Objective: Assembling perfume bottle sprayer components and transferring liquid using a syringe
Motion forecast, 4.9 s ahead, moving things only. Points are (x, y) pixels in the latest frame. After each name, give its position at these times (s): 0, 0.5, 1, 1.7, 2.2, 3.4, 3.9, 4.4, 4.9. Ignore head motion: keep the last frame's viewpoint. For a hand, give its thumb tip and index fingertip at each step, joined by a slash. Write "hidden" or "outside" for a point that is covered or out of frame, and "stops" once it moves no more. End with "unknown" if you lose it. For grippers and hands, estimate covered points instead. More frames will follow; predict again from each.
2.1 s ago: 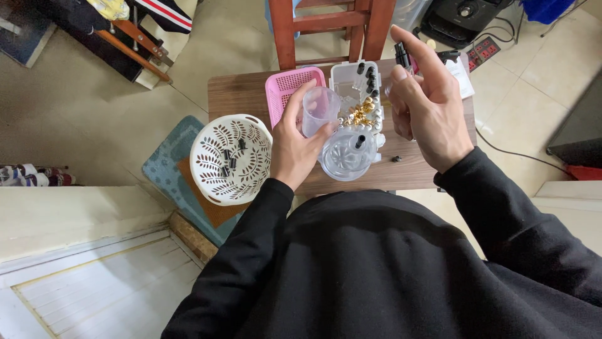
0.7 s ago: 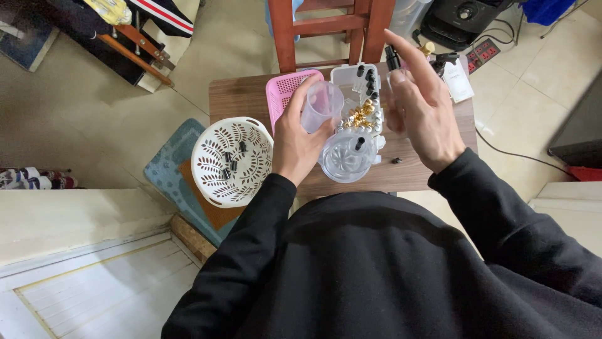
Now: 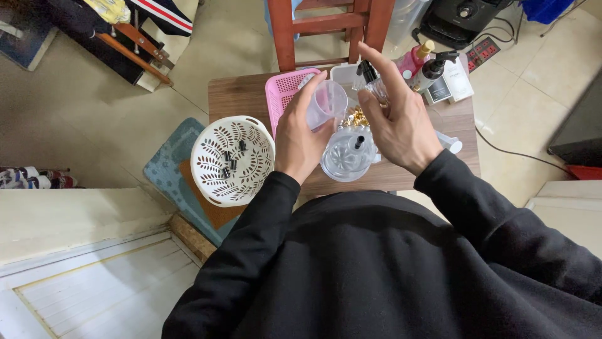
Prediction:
clear glass spray bottle with black nozzle: (377, 89) (375, 98) (382, 85) (376, 98) (394, 89) (451, 109) (410, 118) (404, 122) (411, 115)
small translucent measuring cup: (325, 104) (325, 100) (323, 100) (322, 98) (331, 103) (343, 154) stops
left hand: (334, 120)/(322, 76) (332, 119)/(321, 66) (331, 120)/(319, 70) (328, 116)/(320, 64) (338, 119)/(330, 69) (308, 195)/(306, 184) (306, 204)/(303, 204) (306, 200)/(305, 195) (372, 272)/(469, 232)
right hand: (365, 93)/(359, 49) (363, 99)/(357, 71) (378, 83)/(371, 60) (365, 99)/(358, 76) (372, 88)/(373, 81) (434, 106)/(439, 114) (407, 117)/(408, 117) (401, 125)/(405, 121) (406, 119)/(411, 116)

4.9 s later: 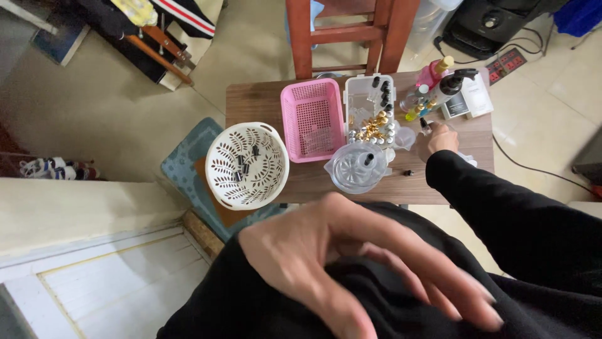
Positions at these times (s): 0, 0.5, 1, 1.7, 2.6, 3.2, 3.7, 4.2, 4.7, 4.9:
clear glass spray bottle with black nozzle: (427, 131) (448, 126) (447, 121) (436, 121) (438, 118) (450, 113) (381, 155) (305, 143) (322, 150) (328, 149)
left hand: (361, 328)/(466, 285) outside outside (395, 279)/outside outside (339, 176)/(342, 167) (372, 160)/(366, 137) (320, 143)/(313, 135) (337, 153)/(329, 144) (340, 150)/(329, 145)
right hand: (421, 134)/(426, 132) (444, 131)/(444, 129) (444, 127)/(441, 123) (425, 124)/(430, 119) (434, 119)/(428, 117) (426, 102)/(420, 95) (354, 152)/(348, 127) (356, 162)/(354, 138) (356, 171)/(354, 157) (357, 176)/(357, 148)

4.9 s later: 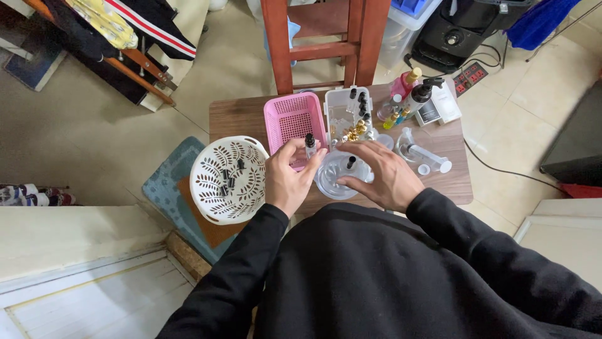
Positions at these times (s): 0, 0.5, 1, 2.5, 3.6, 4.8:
clear glass spray bottle with black nozzle: (311, 153) (300, 149) (276, 160) (274, 146) (314, 139) (320, 138)
white tissue: (372, 163) (372, 163) (372, 163) (374, 165) (324, 106) (332, 113)
left hand: (323, 153)/(312, 149) (313, 152)/(303, 146) (288, 162)/(279, 155) (286, 152)/(271, 140) (329, 135)/(326, 112) (327, 143)/(324, 121)
right hand: (340, 177)/(339, 151) (396, 186)/(399, 181) (388, 201)/(393, 196) (376, 176)/(376, 169) (328, 110)/(330, 91) (333, 121)/(340, 120)

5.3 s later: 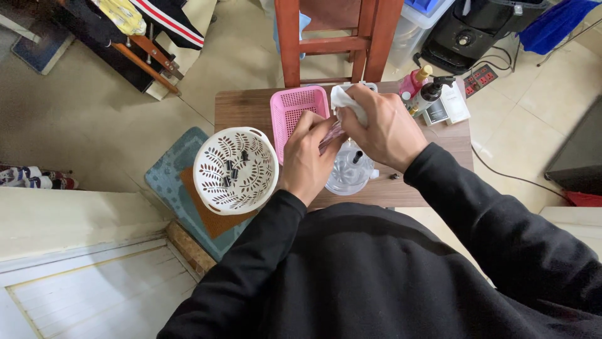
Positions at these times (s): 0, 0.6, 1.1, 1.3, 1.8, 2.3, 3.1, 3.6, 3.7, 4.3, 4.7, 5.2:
clear glass spray bottle with black nozzle: (330, 134) (320, 135) (319, 135) (317, 133) (328, 130) (323, 124) (311, 105) (292, 111) (287, 106) (319, 106) (313, 106) (303, 106)
white tissue: (346, 102) (340, 109) (335, 116) (335, 116) (352, 120) (344, 104) (328, 99) (330, 114) (339, 106) (315, 117) (314, 131) (354, 104)
left hand: (344, 134)/(338, 123) (334, 133)/(329, 123) (333, 135)/(328, 125) (330, 131)/(326, 122) (340, 135)/(337, 120) (336, 127)/(337, 117) (317, 86)/(317, 75) (293, 89)/(304, 71) (295, 88)/(305, 72) (355, 131)/(314, 77) (353, 130)/(305, 67) (347, 126)/(299, 85)
right hand: (344, 116)/(345, 110) (336, 120)/(345, 119) (335, 124)/(336, 115) (336, 122)/(331, 110) (343, 112)/(344, 117) (352, 91)/(339, 103) (324, 119)/(315, 95) (328, 127)/(325, 117) (341, 120)/(338, 111) (321, 121)/(327, 116) (322, 133)/(321, 127) (369, 110)/(367, 104)

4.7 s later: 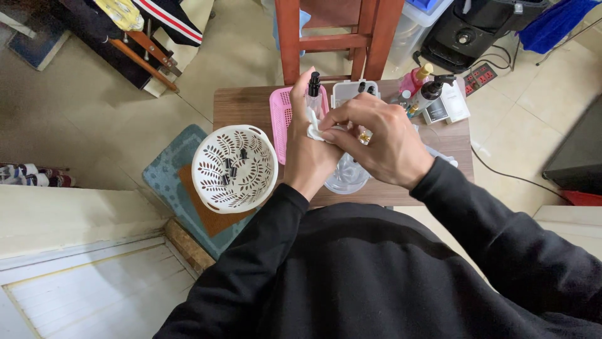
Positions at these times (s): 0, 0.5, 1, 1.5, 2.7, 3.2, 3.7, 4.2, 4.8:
clear glass spray bottle with black nozzle: (314, 104) (305, 104) (297, 114) (299, 114) (308, 114) (311, 112) (323, 104) (340, 119) (344, 111)
white tissue: (316, 129) (356, 102) (410, 146) (377, 162) stops
small black bottle cap: (394, 174) (394, 174) (394, 174) hidden hidden hidden (413, 159) (371, 100) (384, 91)
left hand: (355, 128)/(306, 65) (349, 125)/(300, 83) (318, 115)/(304, 101) (318, 116)/(307, 104) (325, 112)/(325, 107) (329, 110)/(327, 107) (329, 99)/(330, 88) (364, 123)/(361, 104) (360, 115)/(361, 98)
right hand: (324, 132)/(323, 126) (371, 108)/(369, 103) (410, 162)/(413, 158) (383, 169)/(387, 161) (385, 188)/(387, 175) (391, 181)/(391, 175) (415, 163)/(417, 158) (380, 101)/(377, 90) (385, 88)/(380, 73)

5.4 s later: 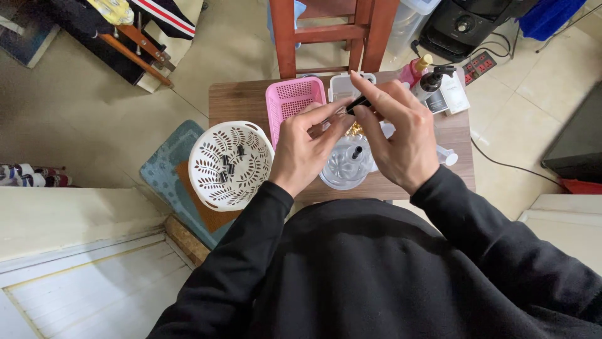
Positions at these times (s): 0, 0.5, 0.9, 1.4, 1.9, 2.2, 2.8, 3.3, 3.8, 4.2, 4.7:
clear glass spray bottle with black nozzle: (337, 117) (338, 121) (355, 135) (380, 84) (359, 88) (358, 93) stops
small black bottle cap: (363, 101) (372, 105) (387, 124) (403, 76) (363, 81) (363, 84) (362, 91) stops
left hand: (352, 119)/(353, 97) (352, 124)/(354, 103) (369, 137)/(364, 110) (338, 144)/(329, 147) (350, 160)/(349, 139) (350, 155)/(349, 138) (345, 160)/(349, 136) (362, 167)/(360, 132) (351, 171)/(351, 136) (298, 200)/(296, 187) (277, 179)/(289, 175)
right hand: (361, 105)/(356, 72) (365, 110)/(361, 100) (385, 117)/(382, 110) (396, 73)/(396, 77) (364, 88)/(366, 81) (361, 91)/(363, 87) (367, 91)/(370, 84) (409, 196)/(413, 197) (405, 206)/(407, 205) stops

